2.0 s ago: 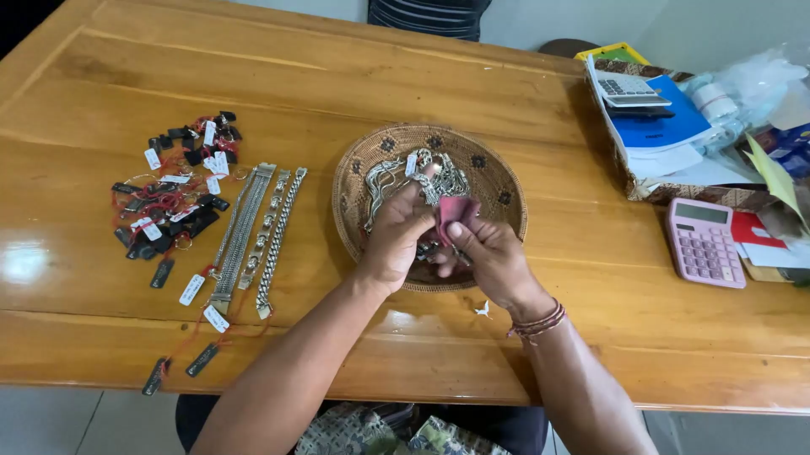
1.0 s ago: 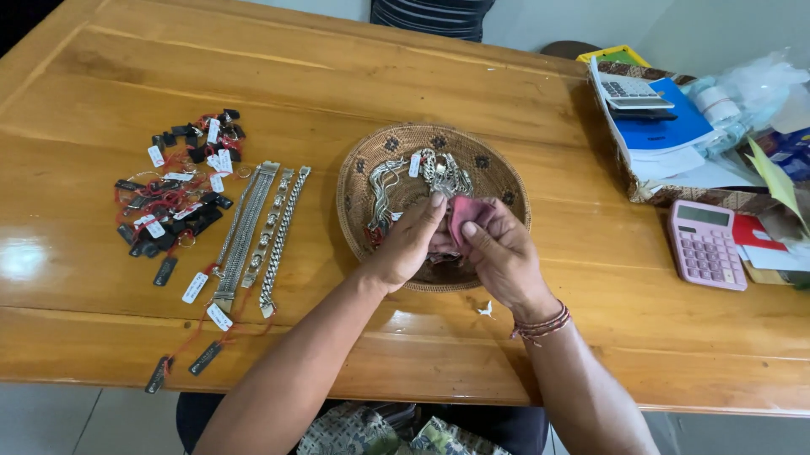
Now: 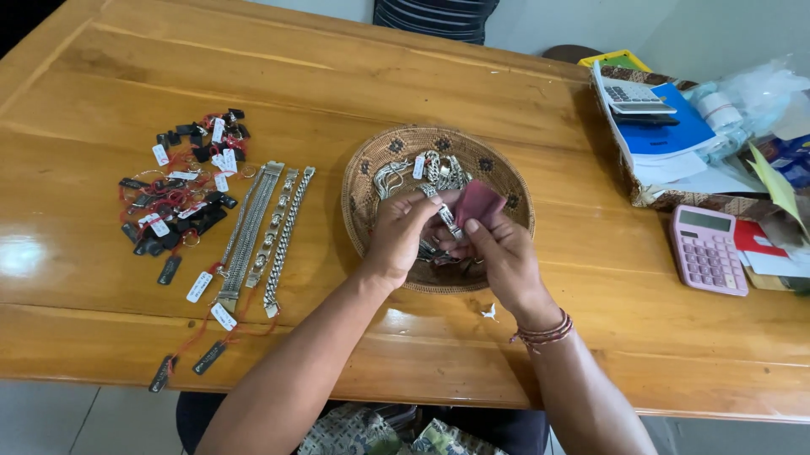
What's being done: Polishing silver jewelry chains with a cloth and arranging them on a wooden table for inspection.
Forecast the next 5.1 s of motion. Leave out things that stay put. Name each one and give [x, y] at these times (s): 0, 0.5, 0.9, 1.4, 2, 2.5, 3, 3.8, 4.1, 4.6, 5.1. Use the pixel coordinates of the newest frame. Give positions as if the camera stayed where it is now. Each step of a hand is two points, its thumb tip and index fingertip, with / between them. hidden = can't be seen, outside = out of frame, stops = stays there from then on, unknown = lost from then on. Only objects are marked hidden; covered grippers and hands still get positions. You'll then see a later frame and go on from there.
pink polishing cloth: [477, 205] [445, 237] [448, 237] [453, 236] [464, 243] [449, 239] [449, 241] [444, 252] [461, 227] [460, 213] [455, 223]
silver chain bracelet: [440, 210] [444, 206] [446, 199] [448, 205] [449, 206] [438, 205] [438, 198] [438, 202] [430, 188] [406, 175] [414, 183]
left hand: [439, 195]/[454, 198] [446, 193]/[465, 203] [455, 205]/[474, 207] [460, 199]/[467, 226] [468, 209]/[486, 215] [440, 196]/[462, 182] [450, 202]/[466, 219] [445, 193]/[465, 209] [438, 194]/[447, 221] [440, 200]/[436, 189] [442, 203]/[427, 169]
right hand: [468, 222]/[457, 225] [443, 239]/[451, 230] [457, 230]/[449, 231] [452, 227]/[450, 246] [461, 222]/[457, 257] [441, 246]/[438, 243] [448, 232]/[446, 254] [443, 250]/[441, 241] [478, 213]/[456, 235] [479, 216]/[466, 219] [458, 222]/[466, 221]

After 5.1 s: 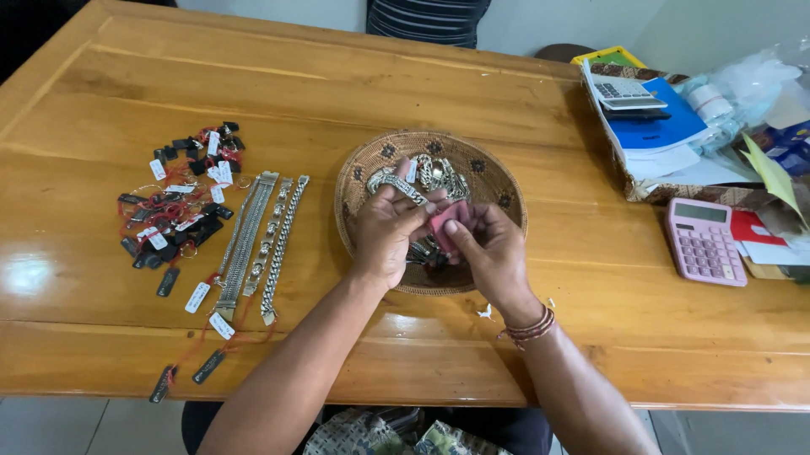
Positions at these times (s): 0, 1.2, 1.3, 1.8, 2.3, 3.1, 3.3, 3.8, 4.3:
pink polishing cloth: [447, 225] [468, 215] [469, 220] [476, 210] [463, 220] [461, 225] [463, 230] [472, 235] [450, 241]
silver chain bracelet: [404, 187] [413, 199] [410, 197] [416, 208] [411, 202] stops
left hand: [432, 206]/[417, 173] [450, 223]/[415, 151] [450, 223]/[410, 149] [455, 222]/[414, 147] [443, 214]/[414, 150] [440, 220]/[412, 153] [446, 218]/[423, 151] stops
right hand: [449, 225]/[457, 223] [468, 219]/[456, 231] [461, 221]/[450, 236] [475, 213]/[464, 230] [451, 230]/[453, 220] [449, 232]/[447, 225] [453, 232]/[460, 226] [452, 240]/[457, 225] [458, 229]/[456, 219]

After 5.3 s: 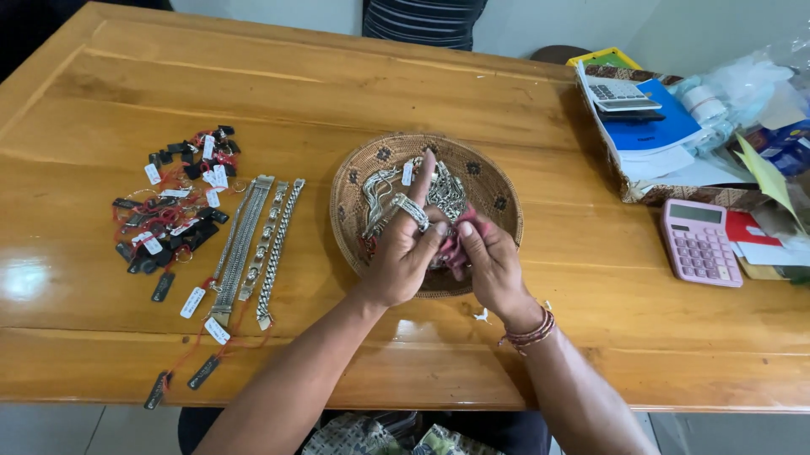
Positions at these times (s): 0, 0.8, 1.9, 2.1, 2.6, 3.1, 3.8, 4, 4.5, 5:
pink polishing cloth: [457, 245] [459, 231] [462, 227] [459, 234] [467, 230] [457, 238] [457, 241] [485, 228] [459, 235] [440, 240]
left hand: [441, 224]/[423, 163] [445, 226]/[416, 161] [440, 223]/[417, 153] [445, 220]/[417, 143] [437, 226]/[410, 153] [437, 221]/[409, 150] [442, 230]/[442, 237] [443, 232]/[447, 233] [444, 224]/[423, 248] [431, 210]/[424, 250]
right hand: [463, 221]/[452, 246] [462, 224]/[452, 229] [471, 220]/[448, 229] [464, 235]/[452, 245] [472, 226]/[462, 239] [446, 246]/[451, 224] [452, 243]/[451, 244] [468, 227]/[465, 225] [447, 240]/[462, 242] [445, 243]/[454, 247]

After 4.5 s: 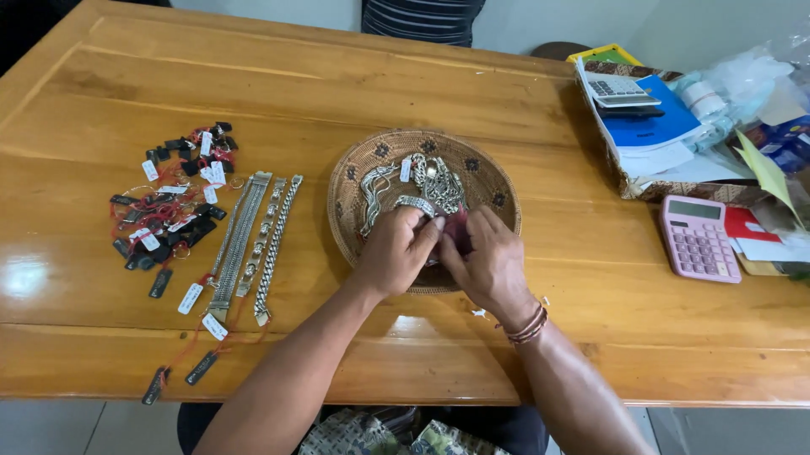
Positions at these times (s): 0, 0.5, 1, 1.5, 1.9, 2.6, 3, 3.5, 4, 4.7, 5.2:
pink polishing cloth: [457, 230] [438, 235] [445, 232] [456, 230] [437, 237] [452, 235] [445, 237] [468, 220] hidden hidden hidden
silver chain bracelet: [416, 205] [410, 201] [413, 196] [413, 195] [417, 198] [424, 205] [416, 198] [412, 198] [450, 239] [447, 263] [441, 260]
left hand: [441, 219]/[421, 243] [428, 204]/[421, 245] [426, 202]/[424, 226] [433, 208]/[429, 216] [436, 210]/[431, 219] [433, 209]/[440, 234] [429, 201]/[439, 229] [420, 204]/[425, 227] [453, 282]/[451, 302] [446, 298]/[445, 285] [444, 283]/[447, 284]
right hand: [444, 235]/[459, 237] [442, 238]/[451, 242] [436, 235]/[440, 252] [453, 230]/[459, 219] [425, 243]/[439, 235] [438, 235]/[448, 232] [440, 243]/[451, 219] [473, 207]/[458, 212] [484, 212]/[435, 219] [467, 242]/[447, 249] [447, 234]/[451, 260]

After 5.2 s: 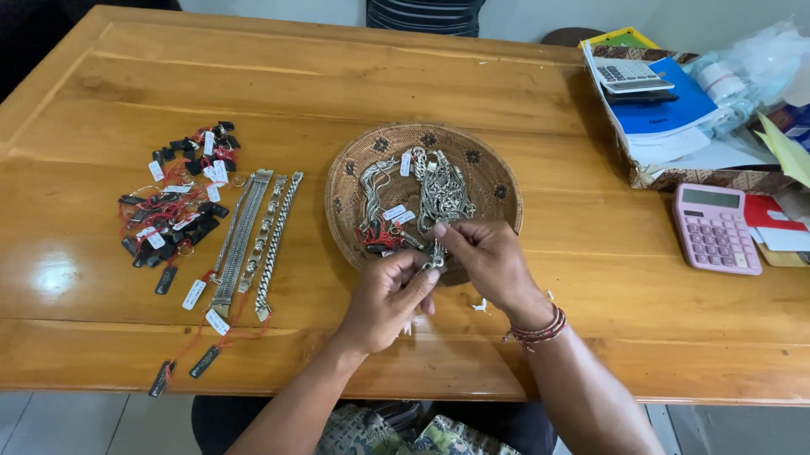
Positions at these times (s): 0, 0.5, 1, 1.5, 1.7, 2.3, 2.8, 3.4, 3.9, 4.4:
pink polishing cloth: hidden [445, 235] [418, 249] [439, 257] [442, 311] [413, 279] [410, 275] [418, 241] [412, 269] [421, 261]
silver chain bracelet: [437, 254] [402, 257] [397, 261] [407, 256] [408, 261] hidden hidden hidden hidden [413, 345]
left hand: [438, 276]/[442, 278] [405, 272]/[423, 269] [419, 270]/[427, 273] [414, 275]/[429, 273] [417, 272]/[429, 286] [421, 278]/[430, 262] [431, 291]/[419, 315] [419, 284]/[415, 316] [411, 284]/[423, 289] [426, 294]/[438, 295]
right hand: [443, 228]/[447, 254] [443, 232]/[442, 221] [411, 264]/[410, 242] [463, 230]/[455, 223] [453, 290]/[446, 274] [408, 271]/[410, 268] [416, 261]/[420, 256] [435, 233]/[438, 255] [418, 262]/[421, 261] [429, 238]/[421, 262]

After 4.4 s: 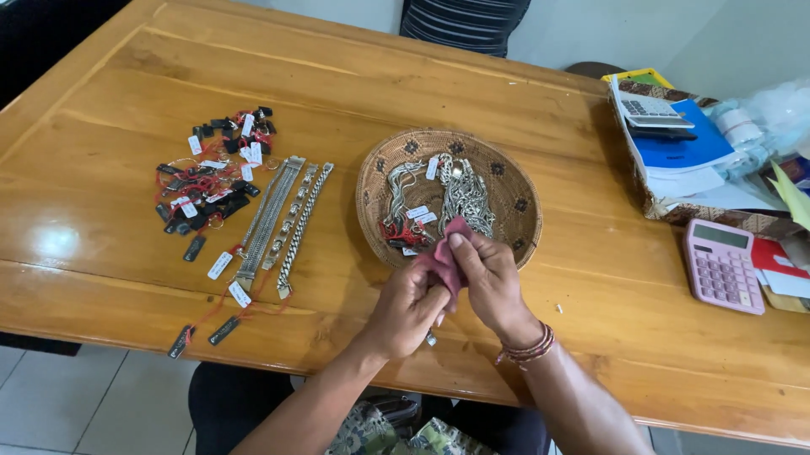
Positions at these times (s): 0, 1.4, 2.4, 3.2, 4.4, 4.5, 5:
pink polishing cloth: [445, 257] [460, 223] [471, 223] [448, 270] [438, 277] [441, 283] [464, 245]
silver chain bracelet: [430, 335] [452, 274] [455, 273] [434, 298] [424, 348] [429, 341] [456, 307]
left hand: [447, 288]/[460, 290] [457, 275]/[467, 278] [454, 294]/[464, 275] [443, 307]/[461, 298] [454, 318]/[463, 303] [451, 320]/[461, 305] [459, 328]/[474, 275]
right hand: [456, 235]/[445, 258] [452, 230]/[449, 258] [464, 217]/[457, 247] [446, 263]/[445, 286] [431, 288]/[439, 293] [431, 293]/[439, 299] [471, 248]/[456, 286]

